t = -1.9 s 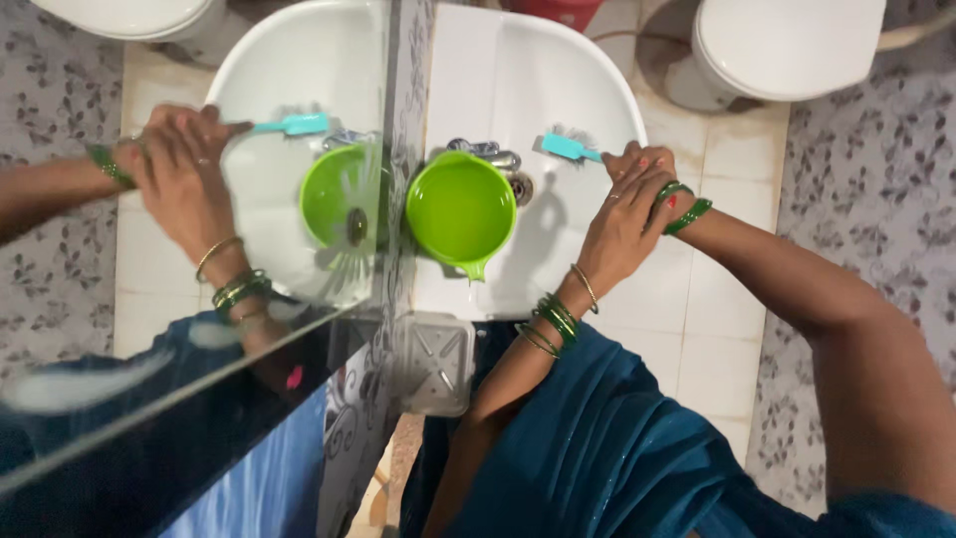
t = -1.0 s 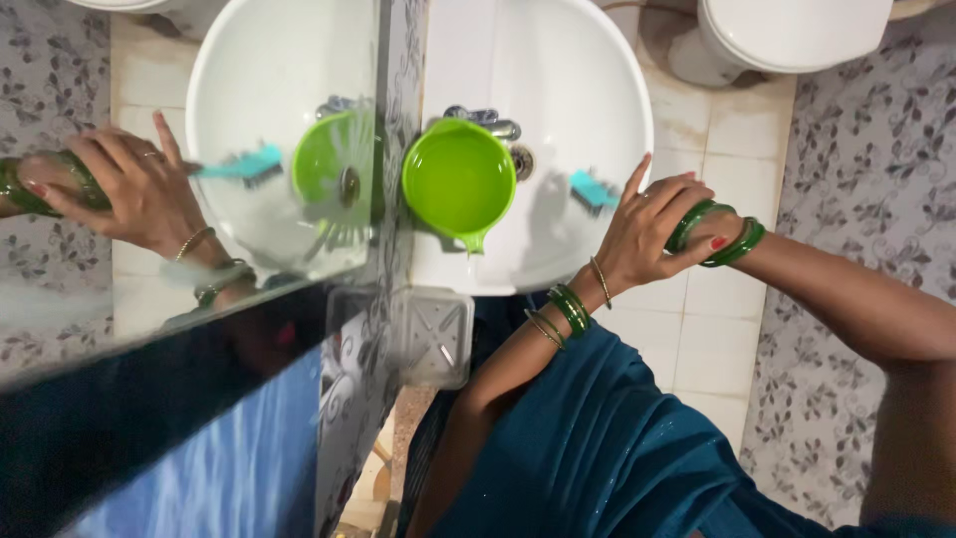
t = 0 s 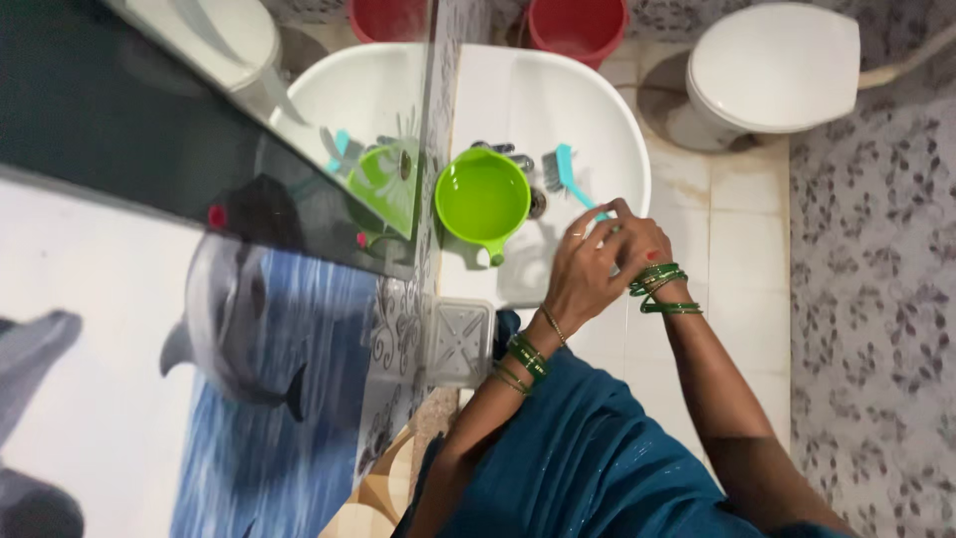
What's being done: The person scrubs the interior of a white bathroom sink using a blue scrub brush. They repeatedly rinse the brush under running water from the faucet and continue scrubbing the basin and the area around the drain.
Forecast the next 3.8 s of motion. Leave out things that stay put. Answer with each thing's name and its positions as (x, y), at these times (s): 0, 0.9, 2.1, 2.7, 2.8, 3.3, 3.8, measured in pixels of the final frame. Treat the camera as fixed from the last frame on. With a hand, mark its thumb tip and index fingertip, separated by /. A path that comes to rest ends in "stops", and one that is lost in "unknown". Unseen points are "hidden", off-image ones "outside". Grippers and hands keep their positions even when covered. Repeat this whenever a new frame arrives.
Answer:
blue scrub brush: (580, 194) (520, 123) (542, 106) (542, 120) (549, 143) (517, 125) (513, 85)
left hand: (644, 257)/(627, 230) (548, 165)/(491, 134) (545, 167)/(496, 136) (545, 166)/(496, 137) stops
right hand: (602, 238)/(603, 217) (547, 138)/(539, 121) (565, 133)/(563, 114) (568, 148)/(567, 129) (574, 166)/(571, 148) (548, 140)/(545, 124) (529, 109)/(532, 97)

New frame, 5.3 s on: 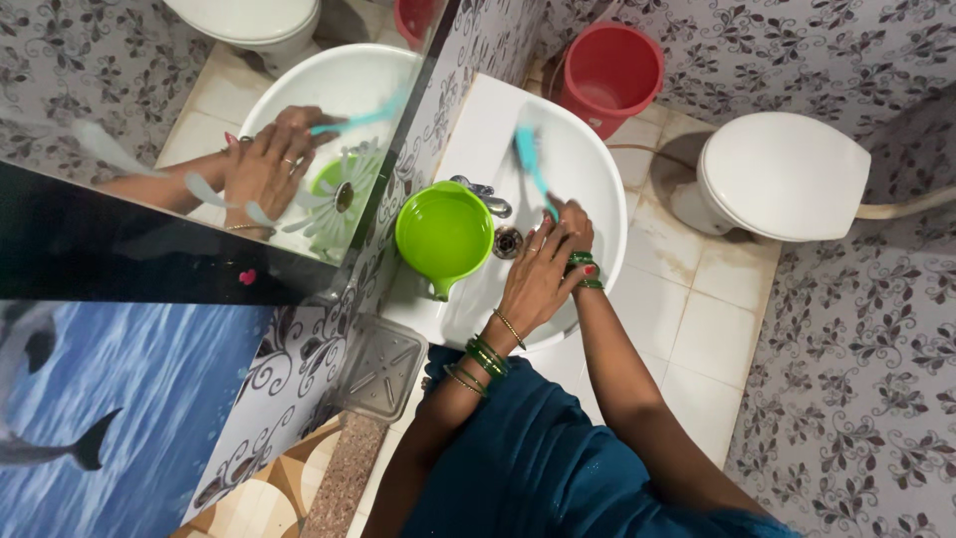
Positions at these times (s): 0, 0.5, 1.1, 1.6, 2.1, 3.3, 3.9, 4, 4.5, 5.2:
blue scrub brush: (538, 178) (527, 208) (534, 187) (539, 203) (540, 217) (589, 240) (568, 120) (583, 130) (568, 307) (495, 335)
left hand: (584, 269)/(573, 234) (586, 282)/(584, 240) (591, 285)/(583, 256) (597, 289)/(591, 250) (582, 301)/(576, 268) (596, 339)/(604, 284) (616, 212)/(604, 163) (630, 220)/(619, 165) (657, 373)/(654, 297) (573, 400)/(571, 363)
right hand: (546, 210)/(549, 194) (542, 221)/(544, 209) (543, 217)/(547, 204) (550, 235)/(557, 223) (544, 253)/(553, 243) (604, 270)/(608, 269) (590, 127)/(593, 116) (604, 136)/(606, 129) (620, 317)/(627, 310) (552, 343)/(558, 333)

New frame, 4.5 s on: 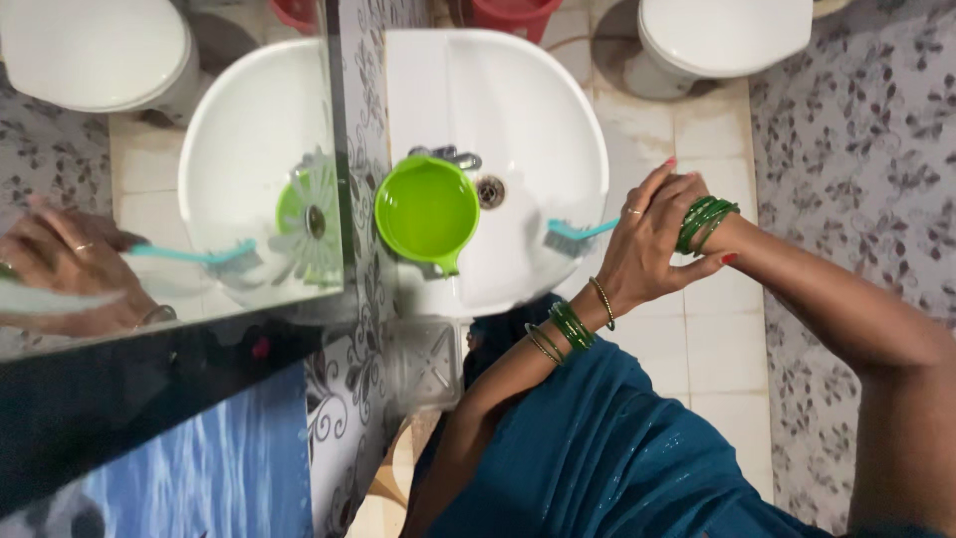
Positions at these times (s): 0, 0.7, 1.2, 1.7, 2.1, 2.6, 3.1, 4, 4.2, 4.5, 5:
blue scrub brush: (596, 230) (535, 286) (551, 162) (515, 156) (503, 164) (502, 172) (521, 190) (525, 203) (513, 196) (511, 207) (512, 196)
left hand: (727, 261)/(696, 188) (660, 321)/(640, 286) (624, 238)/(617, 203) (609, 203)/(598, 172) (601, 209)/(582, 191) (609, 218)/(577, 203) (615, 224)/(592, 200) (620, 237)/(601, 213) (614, 241)/(585, 216) (616, 245)/(586, 229) (612, 234)/(592, 218)
right hand: (651, 219)/(654, 209) (594, 270)/(595, 258) (554, 208)/(553, 196) (533, 190)/(528, 178) (528, 194)/(523, 180) (518, 210)/(520, 201) (540, 232)/(532, 209) (558, 208)/(530, 213) (547, 221)/(528, 215) (539, 230)/(524, 219) (531, 234)/(519, 219)

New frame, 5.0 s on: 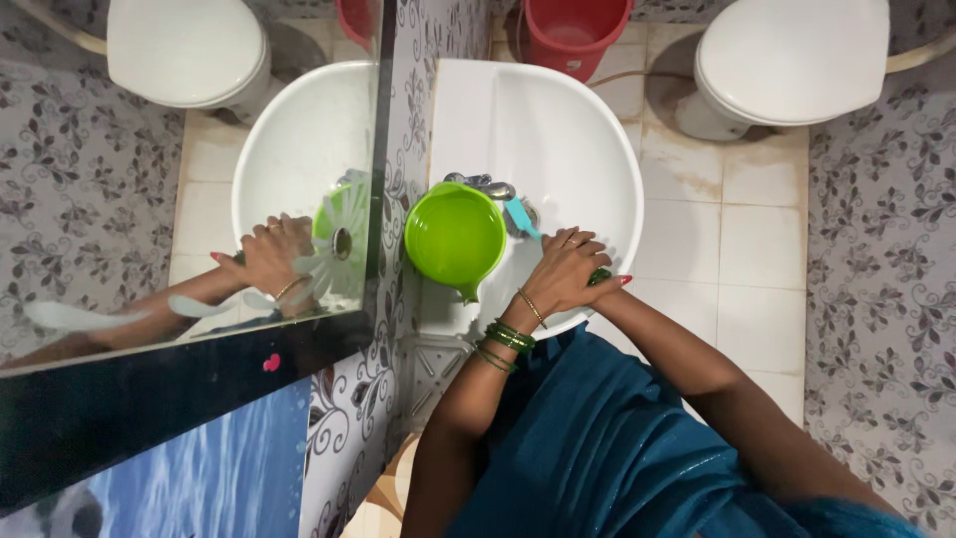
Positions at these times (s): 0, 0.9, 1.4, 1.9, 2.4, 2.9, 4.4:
left hand: (624, 284)/(606, 265) (624, 282)/(588, 271) (630, 267)/(615, 265) (610, 247)/(595, 248) (607, 247)/(593, 250) (618, 260)/(601, 261) (619, 259)/(597, 255)
right hand: (547, 269)/(538, 252) (528, 278)/(528, 251) (555, 264)/(557, 248) (534, 253)/(538, 242) (541, 261)/(543, 254) (544, 268)/(545, 263) (538, 261)/(536, 248)

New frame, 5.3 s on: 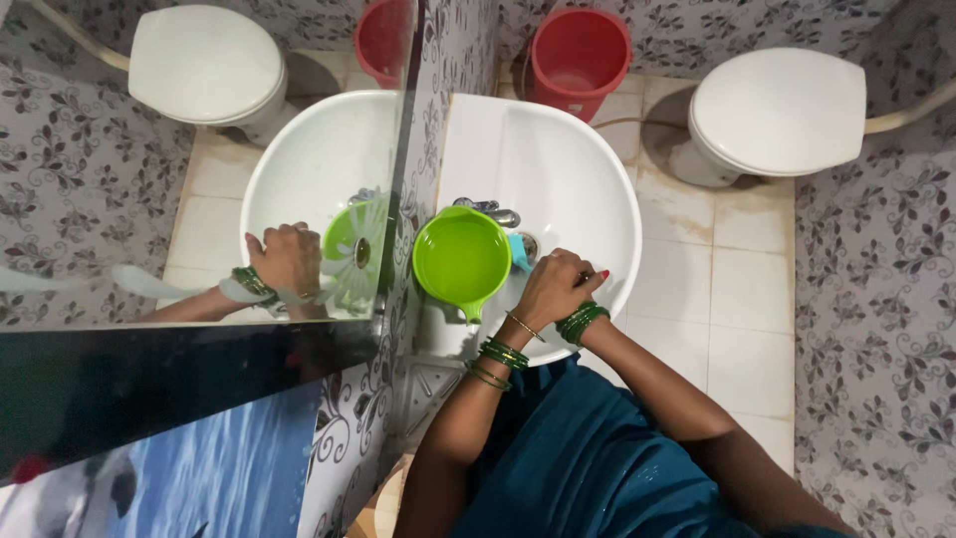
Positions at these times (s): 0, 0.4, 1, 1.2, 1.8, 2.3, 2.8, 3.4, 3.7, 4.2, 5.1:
blue scrub brush: (524, 263) (515, 264) (524, 256) (525, 266) (519, 256) (516, 236) (528, 261) (547, 257) (527, 231) (522, 215) (541, 194)
left hand: (603, 277)/(588, 278) (586, 258)/(575, 258) (593, 277)/(583, 274) (600, 277)/(587, 279) (596, 275)/(579, 278) (586, 272)/(573, 274) (593, 283)/(582, 284) (605, 279)/(599, 274) (604, 279)/(591, 266) (602, 279)/(585, 270) (609, 273)/(602, 249)
right hand: (538, 298)/(534, 281) (536, 290)/(534, 275) (534, 293)/(534, 282) (539, 299)/(538, 288) (536, 286)/(536, 277) (524, 281)/(526, 275) (535, 292)/(536, 288) (553, 282)/(556, 279) (545, 278)/(546, 257) (537, 251)/(539, 227) (559, 235)/(555, 211)

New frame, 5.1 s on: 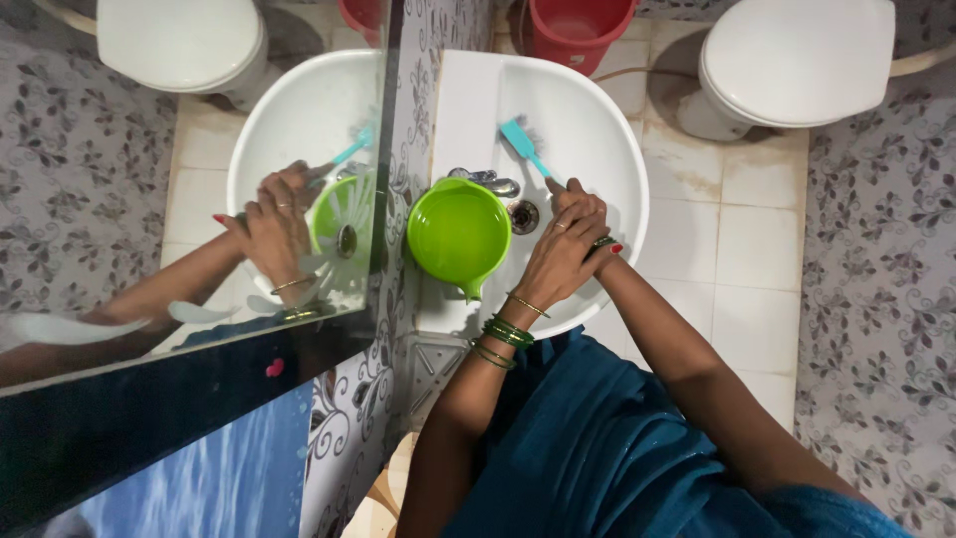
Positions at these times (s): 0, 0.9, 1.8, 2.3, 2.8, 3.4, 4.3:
blue scrub brush: (539, 166) (580, 191) (536, 251) (555, 239) (528, 223) (511, 195) (543, 258)
left hand: (611, 250)/(604, 225) (632, 268)/(626, 224) (643, 273)/(624, 260) (638, 260)/(638, 250) (627, 253)/(598, 254) (599, 245)/(570, 246) (629, 263)/(630, 261)
right hand: (558, 209)/(554, 184) (585, 226)/(590, 206) (556, 265)/(550, 240) (564, 265)/(558, 239) (546, 268)/(539, 242) (514, 255)/(509, 231) (570, 260)/(566, 246)

